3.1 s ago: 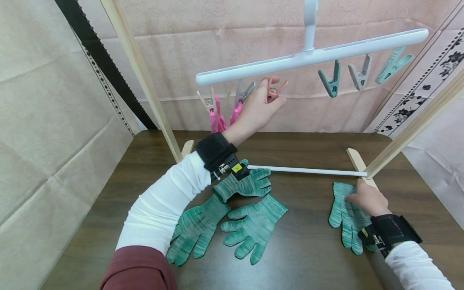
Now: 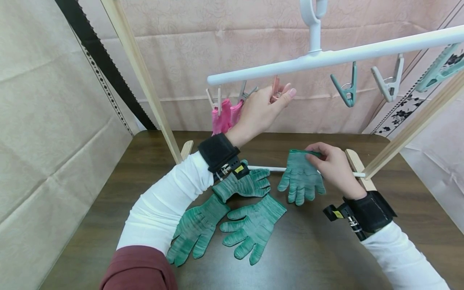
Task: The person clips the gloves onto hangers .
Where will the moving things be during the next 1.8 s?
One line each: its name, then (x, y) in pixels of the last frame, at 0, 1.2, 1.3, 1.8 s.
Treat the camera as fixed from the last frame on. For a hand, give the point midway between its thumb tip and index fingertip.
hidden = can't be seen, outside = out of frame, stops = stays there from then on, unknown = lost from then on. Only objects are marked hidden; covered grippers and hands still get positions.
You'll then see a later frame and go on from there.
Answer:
green knit glove: (302, 176) (286, 164) (285, 162) (281, 157)
left hand: (285, 100) (287, 95) (286, 95) (286, 86)
right hand: (304, 152) (290, 140) (289, 139) (287, 134)

